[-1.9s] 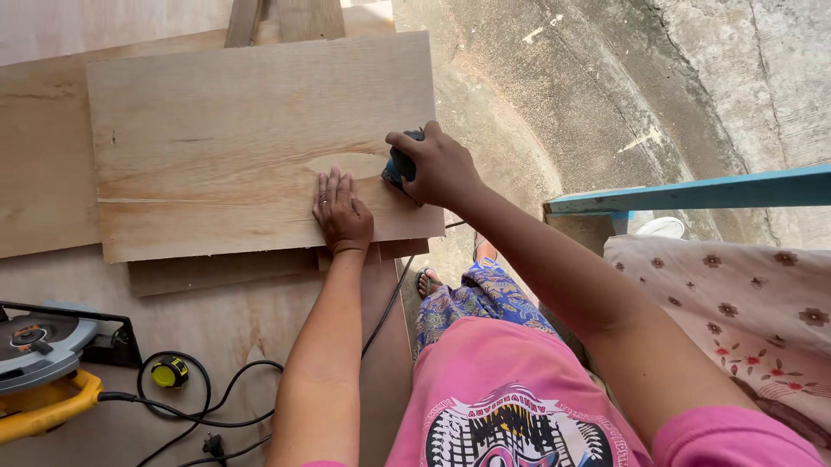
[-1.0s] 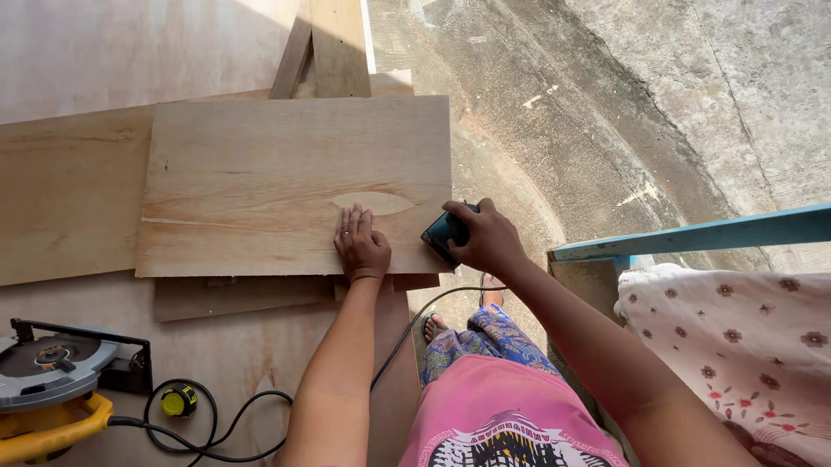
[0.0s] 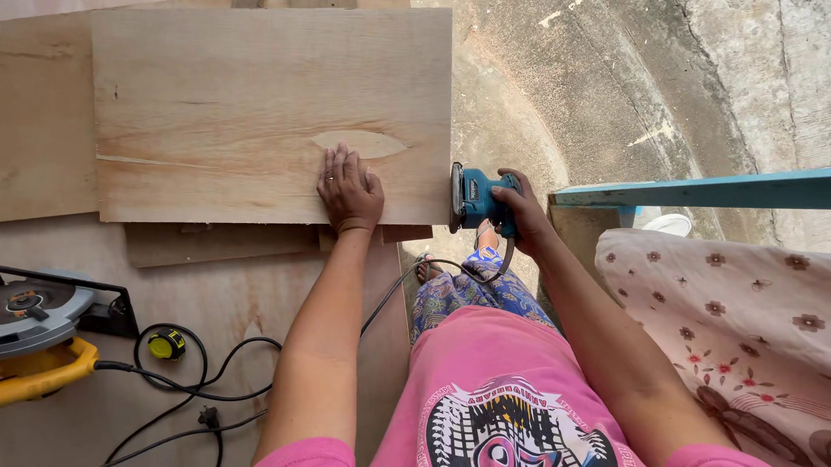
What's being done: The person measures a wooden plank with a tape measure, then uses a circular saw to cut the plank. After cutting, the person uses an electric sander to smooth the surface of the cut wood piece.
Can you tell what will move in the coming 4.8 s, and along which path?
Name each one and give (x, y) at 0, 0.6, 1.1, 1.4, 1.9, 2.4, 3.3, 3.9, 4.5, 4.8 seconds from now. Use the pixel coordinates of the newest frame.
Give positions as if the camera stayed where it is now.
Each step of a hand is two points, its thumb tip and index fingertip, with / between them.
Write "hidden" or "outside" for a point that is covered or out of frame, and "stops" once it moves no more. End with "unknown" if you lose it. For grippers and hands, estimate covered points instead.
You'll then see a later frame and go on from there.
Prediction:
blue electric palm sander: (480, 200) (476, 220) (476, 219) (477, 213) (477, 206) (478, 191) (480, 160) (477, 118) (476, 82) (476, 62)
left hand: (370, 175)/(356, 154) (371, 172)/(357, 153) (374, 172)/(353, 145) (375, 171)/(352, 143) (375, 171)/(353, 144) (393, 148)/(368, 112) (404, 131)/(376, 103) (405, 119)/(379, 79) stops
right hand: (492, 187)/(500, 172) (489, 206)/(493, 198) (490, 209)/(493, 202) (493, 204)/(495, 197) (493, 195)/(496, 188) (492, 180)/(496, 177) (495, 146)/(500, 146) (492, 99)/(497, 101) (493, 62)/(496, 65) (491, 42)/(494, 48)

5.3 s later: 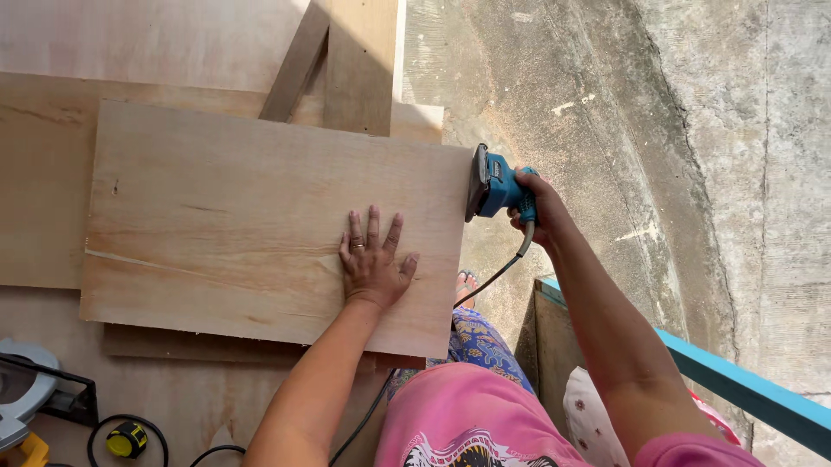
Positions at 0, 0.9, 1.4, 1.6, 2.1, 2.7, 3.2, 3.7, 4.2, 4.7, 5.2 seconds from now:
blue electric palm sander: (497, 185) (497, 171) (484, 288) (482, 312) (480, 332) (476, 349) (445, 338) (434, 341) (452, 225) (442, 355) (455, 204)
left hand: (416, 258)/(400, 217) (418, 257)/(403, 216) (416, 253)/(400, 216) (415, 247)/(398, 212) (413, 245)/(396, 211) (397, 255)/(387, 231) (364, 311)/(358, 282) (366, 313)/(358, 283) stops
right hand: (514, 173)/(516, 176) (514, 163)/(520, 160) (500, 279)/(504, 269) (499, 310)/(501, 297) (499, 332)/(499, 319) (496, 348)/(497, 333) (448, 344)/(463, 308) (438, 350)/(438, 312) (454, 225)/(456, 187) (440, 372)/(435, 335) (461, 204)/(463, 166)

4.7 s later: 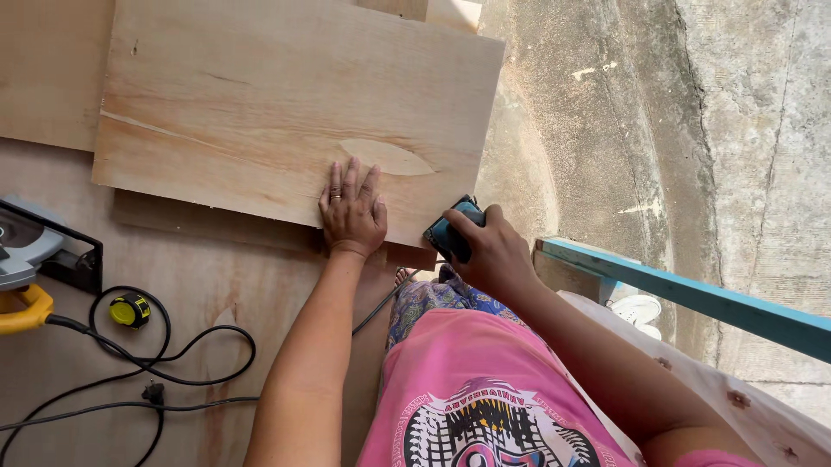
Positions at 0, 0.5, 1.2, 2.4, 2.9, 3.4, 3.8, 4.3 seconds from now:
blue electric palm sander: (454, 230) (482, 80) (436, 39) (455, 210) (476, 135) (428, 44) (431, 192) (440, 253)
left hand: (381, 201)/(376, 165) (382, 201)/(376, 167) (382, 204)/(377, 169) (379, 200)/(376, 169) (386, 196)/(373, 166) (384, 195)/(369, 167) (356, 200)/(352, 173) (355, 205)/(360, 181)
right hand: (450, 248)/(450, 208) (490, 80)/(497, 35) (443, 35)/outside (457, 227)/(457, 182) (483, 139)/(489, 92) (435, 43)/outside (441, 210)/(422, 170) (447, 268)/(433, 225)

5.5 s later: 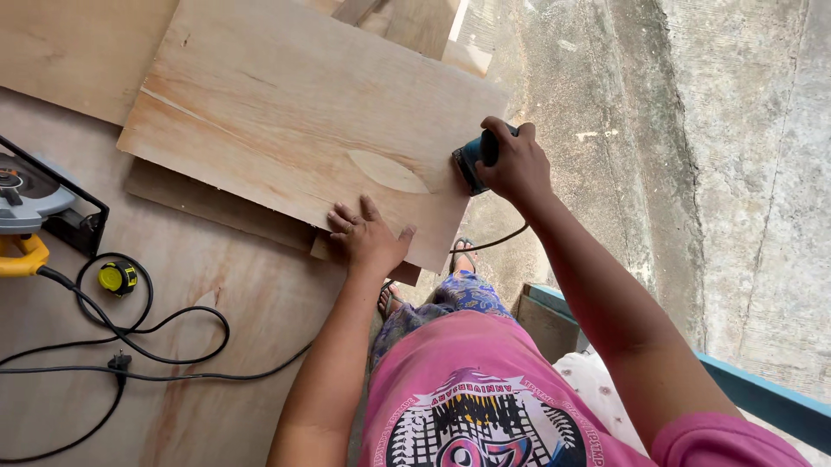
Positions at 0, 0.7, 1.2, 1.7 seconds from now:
blue electric palm sander: (478, 161) (412, 180) (449, 241) (488, 266)
left hand: (412, 226)/(362, 197) (347, 216)/(339, 198) (369, 223)/(355, 203) (431, 247)/(390, 212)
right hand: (481, 165)/(485, 123) (419, 197)/(404, 157) (452, 257)/(447, 218) (490, 277)/(511, 222)

